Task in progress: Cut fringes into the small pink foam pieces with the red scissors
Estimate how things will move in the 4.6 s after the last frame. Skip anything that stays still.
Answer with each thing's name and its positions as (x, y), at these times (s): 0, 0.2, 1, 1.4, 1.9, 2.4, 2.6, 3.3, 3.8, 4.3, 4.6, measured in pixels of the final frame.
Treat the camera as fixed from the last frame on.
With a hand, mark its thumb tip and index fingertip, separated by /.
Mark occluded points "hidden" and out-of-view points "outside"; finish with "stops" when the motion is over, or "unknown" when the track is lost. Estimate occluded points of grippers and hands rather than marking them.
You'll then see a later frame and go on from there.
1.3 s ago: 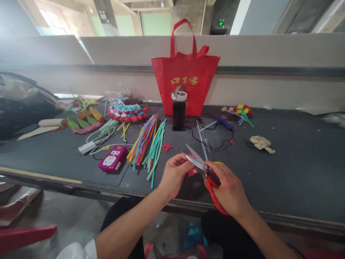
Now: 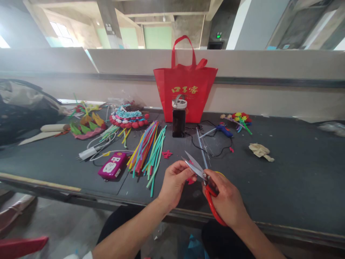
scissors with red and yellow handles: (206, 184) (206, 185) (206, 185) (206, 185) (205, 184) (209, 186) (214, 177) (218, 173) (205, 182) (206, 184) (207, 185)
small pink foam piece: (191, 163) (190, 163) (190, 166) (190, 165) (189, 165) (193, 166) (194, 168) (200, 172) (190, 163) (189, 166) (188, 167)
left hand: (195, 169)/(191, 171) (195, 169)/(191, 170) (193, 170)/(190, 171) (194, 170)/(191, 171) (192, 170)/(190, 171) (193, 169)/(191, 169) (195, 171)/(193, 169) (200, 176)/(198, 171) (192, 168)/(190, 167) stops
right hand: (209, 185)/(203, 172) (209, 185)/(203, 172) (208, 186)/(202, 173) (208, 186)/(202, 173) (206, 186)/(201, 174) (204, 185)/(202, 176) (203, 178)/(203, 168) (203, 174)/(207, 162) (205, 182)/(199, 167) (211, 184)/(202, 171) (212, 185)/(202, 173)

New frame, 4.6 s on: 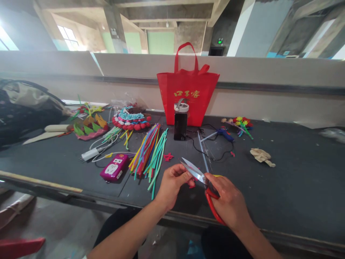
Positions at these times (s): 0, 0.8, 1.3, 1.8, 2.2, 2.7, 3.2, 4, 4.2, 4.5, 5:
scissors with red and yellow handles: (208, 189) (208, 189) (208, 187) (207, 189) (207, 190) (208, 192) (210, 193) (224, 182) (225, 182) (222, 181) (208, 186)
small pink foam piece: (190, 170) (189, 169) (187, 165) (187, 166) (189, 167) (187, 167) (189, 170) (169, 158) stops
small pink foam piece: hidden hidden hidden hidden hidden hidden hidden hidden hidden (178, 175) (184, 160)
left hand: (193, 172)/(193, 175) (193, 172)/(192, 174) (189, 168)/(186, 164) (192, 172)/(185, 159) (193, 172)/(187, 160) (192, 173)/(186, 160) (191, 172)/(187, 161) (169, 157)/(174, 156) (174, 163)/(177, 163) (176, 174)/(179, 176) (185, 164)/(184, 163)
right hand: (214, 189)/(203, 176) (212, 189)/(203, 178) (207, 187)/(204, 176) (207, 189)/(202, 178) (206, 190)/(201, 179) (204, 190)/(201, 179) (205, 190)/(202, 182) (213, 180)/(213, 173) (213, 180)/(213, 172) (211, 181)/(211, 173) (204, 185)/(204, 174)

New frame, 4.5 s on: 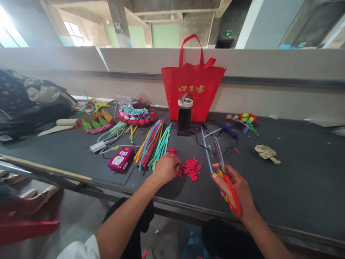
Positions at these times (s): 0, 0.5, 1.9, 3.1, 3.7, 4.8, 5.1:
scissors with red and yellow handles: (224, 175) (210, 179) (207, 181) (208, 181) (220, 179) (226, 177) (225, 177)
small pink foam piece: (181, 168) (186, 153) (195, 158) (196, 159) (200, 165) (209, 175) (207, 174)
left hand: (178, 167)/(181, 169) (187, 157)/(186, 156) (197, 162)/(197, 165) (197, 162)/(197, 165) (201, 167)/(201, 169) (210, 176)/(210, 175) (207, 173)/(206, 173)
right hand: (212, 173)/(213, 167) (205, 178)/(206, 167) (207, 182)/(204, 169) (207, 182)/(203, 171) (210, 177)/(211, 168) (211, 178)/(216, 166) (211, 177)/(215, 167)

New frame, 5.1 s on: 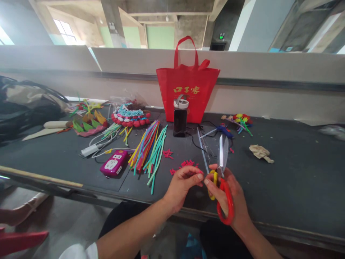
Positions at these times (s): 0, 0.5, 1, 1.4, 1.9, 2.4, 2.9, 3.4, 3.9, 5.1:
scissors with red and yellow handles: (222, 179) (207, 183) (207, 182) (207, 183) (221, 179) (222, 179) (224, 178) (222, 180) (208, 187) (207, 187)
small pink foam piece: (204, 176) (192, 162) (192, 162) (192, 163) (203, 176) (206, 178) (205, 176) (206, 179) (193, 164) (192, 164)
left hand: (204, 176)/(203, 175) (193, 166)/(192, 164) (193, 167)/(190, 169) (193, 166)/(191, 168) (202, 174)/(202, 174) (206, 179)/(207, 179) (206, 179)/(204, 177) (208, 182)/(207, 179) (195, 168)/(193, 169) (195, 169)/(193, 170)
right hand: (208, 179)/(211, 168) (207, 184)/(203, 171) (211, 184)/(204, 172) (211, 184)/(203, 173) (207, 180)/(209, 167) (208, 181)/(210, 167) (208, 179)/(213, 168) (208, 183)/(210, 169) (203, 187)/(204, 173) (205, 187)/(204, 175)

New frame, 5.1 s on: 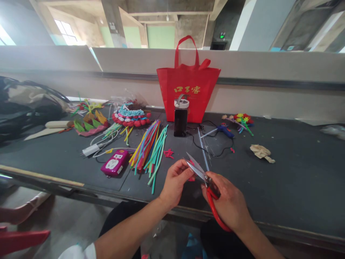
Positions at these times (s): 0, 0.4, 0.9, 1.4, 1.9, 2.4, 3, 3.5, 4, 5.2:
scissors with red and yellow handles: (208, 187) (208, 187) (208, 188) (207, 188) (208, 188) (214, 181) (221, 178) (224, 178) (221, 180) (209, 184)
small pink foam piece: (192, 164) (192, 164) (192, 165) (192, 165) (192, 165) (194, 166) (204, 177) (206, 176) (203, 175) (192, 166)
left hand: (196, 169)/(193, 170) (196, 169)/(193, 171) (195, 169)/(192, 171) (195, 169)/(193, 171) (195, 169)/(192, 171) (195, 169)/(195, 168) (205, 181)/(206, 179) (207, 179)/(205, 176) (205, 176)/(203, 176) (197, 169)/(195, 173)
right hand: (206, 186)/(204, 174) (206, 187)/(203, 174) (207, 187)/(203, 176) (207, 187)/(204, 176) (205, 188)/(202, 177) (204, 182)/(205, 175) (207, 181)/(208, 167) (209, 178)/(213, 167) (209, 180)/(211, 168) (213, 185)/(205, 174)

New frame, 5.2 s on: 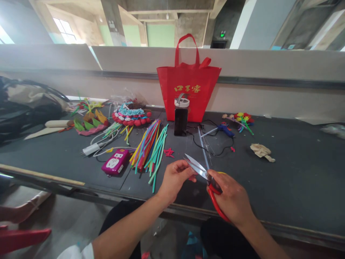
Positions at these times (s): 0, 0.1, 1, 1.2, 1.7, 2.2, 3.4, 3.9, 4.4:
scissors with red and yellow handles: (209, 183) (209, 183) (213, 184) (218, 178) (222, 176) (225, 177) (208, 188) stops
small pink foam piece: (193, 165) (193, 165) (194, 165) (196, 166) (205, 176) (207, 175) (194, 167) stops
left hand: (198, 168)/(195, 172) (198, 168)/(195, 173) (196, 167)/(195, 168) (199, 169)/(197, 169) (205, 179)/(206, 178) (208, 179)/(205, 177) (197, 170)/(195, 169) stops
right hand: (213, 184)/(206, 173) (213, 184)/(207, 173) (209, 181)/(207, 173) (208, 179)/(208, 170) (207, 179)/(209, 165) (210, 175)/(213, 166) (202, 185)/(202, 172) (205, 187)/(202, 177) (206, 187)/(202, 178)

